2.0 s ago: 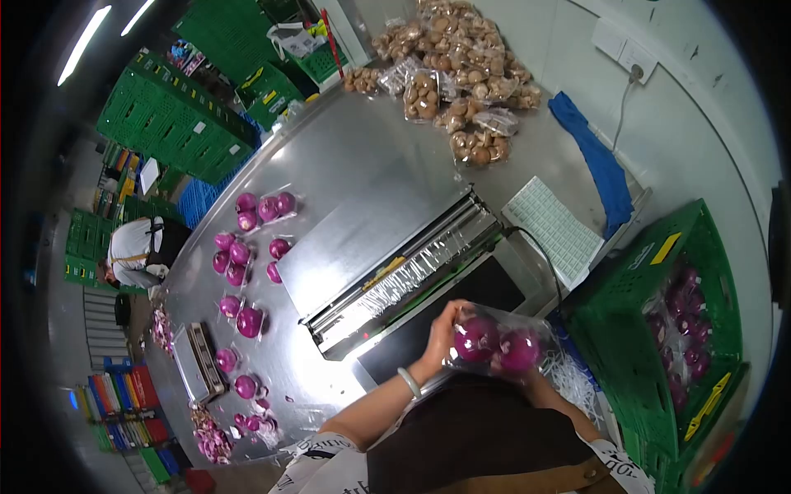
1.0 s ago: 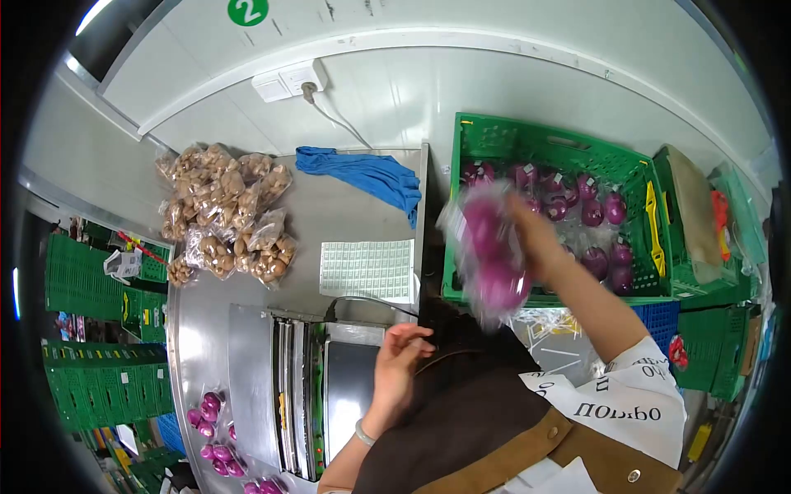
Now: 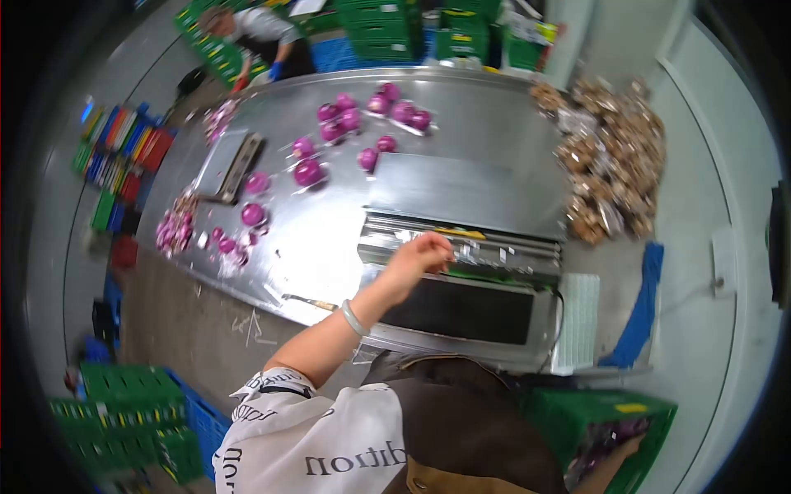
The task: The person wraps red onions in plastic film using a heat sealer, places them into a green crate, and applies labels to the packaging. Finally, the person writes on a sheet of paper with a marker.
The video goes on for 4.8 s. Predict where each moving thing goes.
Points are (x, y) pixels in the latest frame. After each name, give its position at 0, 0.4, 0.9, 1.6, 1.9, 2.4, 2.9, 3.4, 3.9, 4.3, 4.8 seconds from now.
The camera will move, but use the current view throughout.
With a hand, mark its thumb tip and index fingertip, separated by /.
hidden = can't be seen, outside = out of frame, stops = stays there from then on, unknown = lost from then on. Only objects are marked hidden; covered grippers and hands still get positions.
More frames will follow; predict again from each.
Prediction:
red onion: (253, 215) (253, 215) (255, 214) (302, 208) (325, 198) (354, 186) (356, 196) (387, 167) (459, 190) (462, 195) (465, 197)
clear plastic tray: hidden (249, 218) (255, 216) (298, 212) (315, 206) (309, 233) (296, 240) (370, 180) (450, 181) (454, 189) (460, 195)
left hand: (443, 254)/(445, 251) (264, 234)/(266, 231) (267, 224)/(264, 224) (294, 244)/(285, 239) (310, 238)/(301, 228) (305, 256)/(298, 253) (290, 262)/(288, 254) (361, 180)/(370, 175) (433, 189)/(433, 164) (432, 205)/(430, 178) (400, 233)/(388, 235)
right hand: (644, 429)/(637, 430) (661, 390)/(673, 397) (541, 293)/(543, 269) (474, 285)/(473, 274) (383, 234)/(377, 220) (347, 212)/(340, 203) (363, 206)/(348, 187) (390, 193)/(388, 146) (457, 211)/(468, 171) (464, 215)/(471, 175) (527, 258)/(539, 260)

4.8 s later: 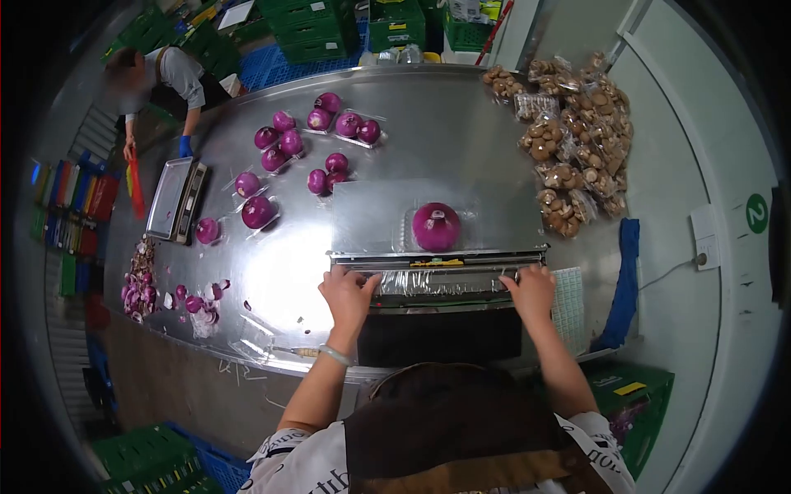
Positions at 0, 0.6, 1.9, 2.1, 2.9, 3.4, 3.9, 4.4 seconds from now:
red onion: (436, 227) (436, 227) (441, 337) (443, 339) (460, 363) (476, 383) (549, 480) (606, 469)
clear plastic tray: (431, 230) (431, 230) (439, 339) (440, 341) (458, 363) (476, 383) (544, 474) (605, 470)
clear plastic wrapping film: (439, 283) (442, 197) (441, 280) stops
left hand: (372, 277)/(359, 281) (359, 159)/(364, 166) (410, 316)/(397, 326) (397, 324)/(389, 325) (390, 324)/(389, 317) (469, 357)/(481, 347) (563, 480)/(573, 472) (621, 440)/(633, 439)
right hand: (509, 277)/(521, 275) (526, 172)/(520, 175) (476, 315)/(478, 319) (492, 325)/(492, 323) (540, 369)/(544, 364) (472, 389)/(479, 370) (568, 449)/(572, 432) (623, 479)/(619, 467)

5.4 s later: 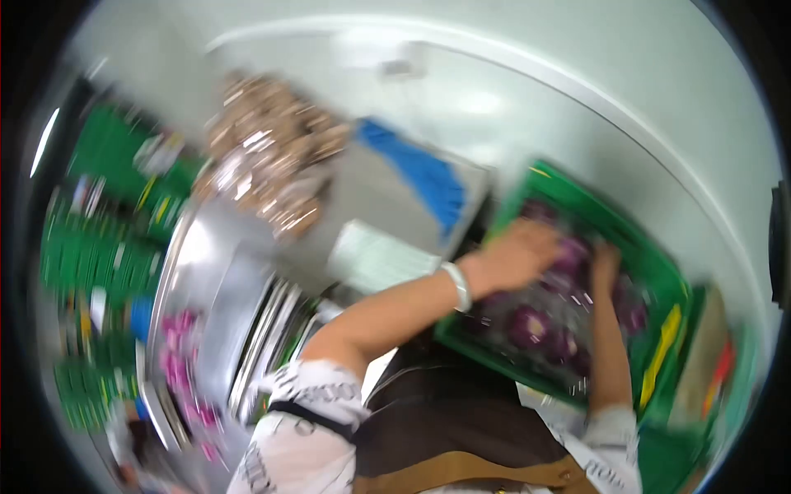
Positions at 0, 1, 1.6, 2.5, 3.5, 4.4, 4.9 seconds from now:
large red onion on clear tray: (208, 417) (208, 417) (227, 438) (216, 346) (215, 347) (256, 403) (299, 399)
clear plastic wrapping film: (271, 361) (271, 361) (271, 361) (271, 361) (212, 326) (270, 361) (270, 361)
left hand: (536, 279)/(557, 249) (228, 433)/(228, 437) (250, 447)/(246, 449) (225, 373)/(215, 369) (182, 352)/(187, 354) (223, 403)/(250, 411) (278, 416)/(277, 418)

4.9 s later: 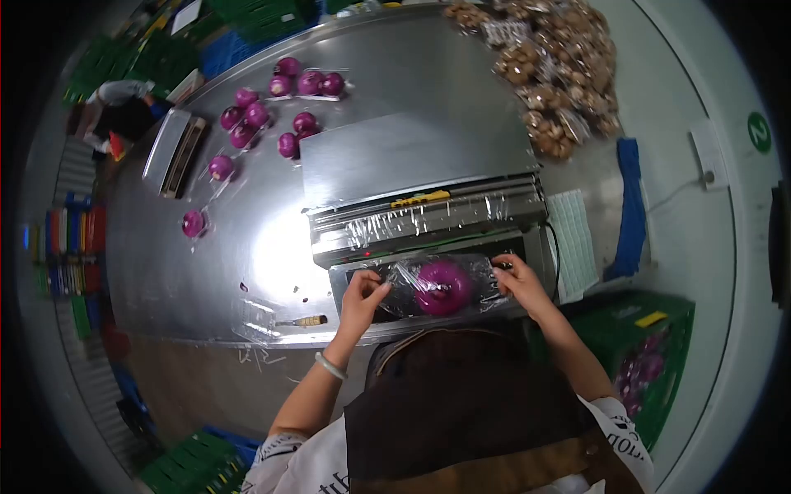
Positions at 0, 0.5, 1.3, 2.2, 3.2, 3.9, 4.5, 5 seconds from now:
large red onion on clear tray: (441, 288) (470, 309) (491, 405) (603, 352) hidden hidden hidden hidden
red onion on clear tray: (193, 224) (193, 224) (193, 224) (193, 224) (193, 224) (218, 244) (318, 171) (421, 157)
left hand: (387, 282)/(379, 282) (394, 275)/(392, 267) (550, 396)/(567, 371) (579, 313)/(581, 309) (209, 246)/(213, 247) (239, 265)/(231, 266) (292, 205)/(294, 180) (376, 157)/(377, 137)
right hand: (495, 268)/(493, 263) (552, 308)/(558, 306) (492, 373)/(487, 362) (633, 363)/(622, 355) (524, 321)/(519, 302) (490, 309)/(487, 297) (398, 161)/(388, 134) (469, 175)/(469, 158)

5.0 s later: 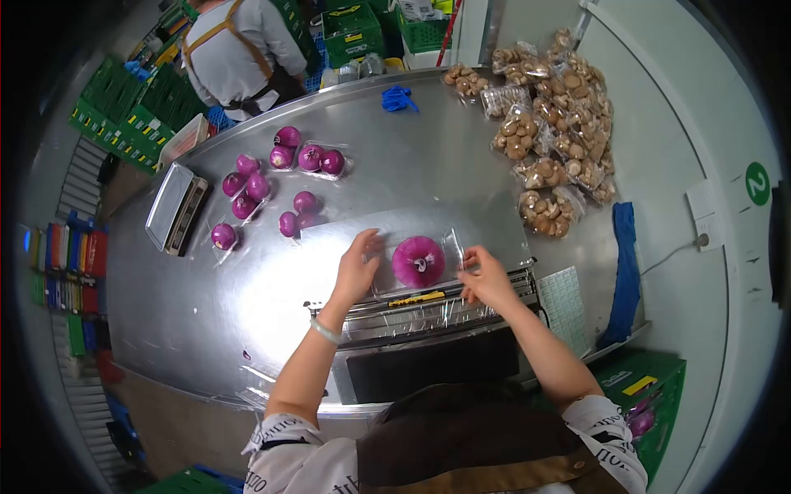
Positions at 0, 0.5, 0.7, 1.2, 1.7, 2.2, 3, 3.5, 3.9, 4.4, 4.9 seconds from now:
red onion on clear tray: (418, 262) (416, 260) (416, 260) (416, 260) (423, 294) (439, 371) (472, 395) (473, 463) (516, 486) (582, 479) (605, 458)
clear plastic wrapping film: (426, 317) (425, 319) (424, 322) (413, 247) (420, 317) (427, 313) stops
left hand: (374, 258)/(375, 237) (362, 323)/(355, 332) (326, 332)/(326, 347) (380, 233)/(376, 225) (384, 272)/(389, 291) (410, 357)/(399, 356) (406, 364)/(409, 358) (502, 428)/(502, 418) (540, 480)/(547, 462) (585, 475)/(587, 470) (605, 441)/(622, 436)
right hand: (464, 277)/(464, 259) (485, 300)/(497, 302) (526, 306)/(527, 314) (438, 215)/(442, 219) (448, 259)/(446, 268) (465, 348)/(470, 350) (528, 382)/(533, 380) (486, 440)/(474, 435) (541, 442)/(539, 433) (592, 489)/(611, 465) (626, 463)/(617, 455)

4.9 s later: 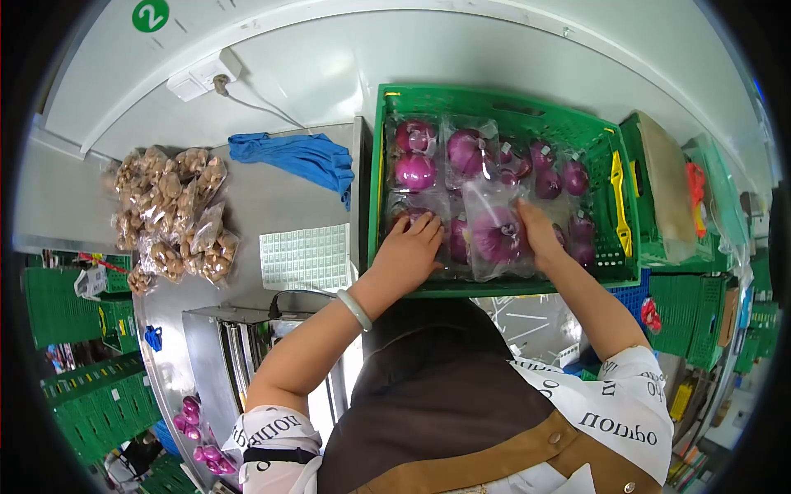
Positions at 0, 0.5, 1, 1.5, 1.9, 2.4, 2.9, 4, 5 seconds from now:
red onion on clear tray: (497, 231) (490, 197) hidden hidden hidden hidden hidden hidden hidden
red onion on clear tray: (247, 486) (247, 486) (247, 486) (253, 477) (264, 489) outside (216, 435) (215, 412) (215, 412)
clear plastic wrapping film: (268, 399) (268, 399) (268, 399) (268, 399) (268, 399) (268, 399) (268, 399) (263, 401) (233, 386)
left hand: (438, 258)/(443, 227) (385, 301)/(376, 274) (254, 491)/(254, 492) (273, 493)/outside (288, 491)/outside outside (229, 443)/(221, 441) (257, 464)/(261, 468) (205, 418)/(208, 416)
right hand: (520, 199)/(507, 205) (512, 202)/(512, 192) (320, 400)/(306, 400) (283, 446)/(276, 443) (290, 436)/(280, 434) (255, 478)/(246, 478) (217, 445)/(196, 428) (224, 368)/(218, 353) (196, 382)/(202, 375)

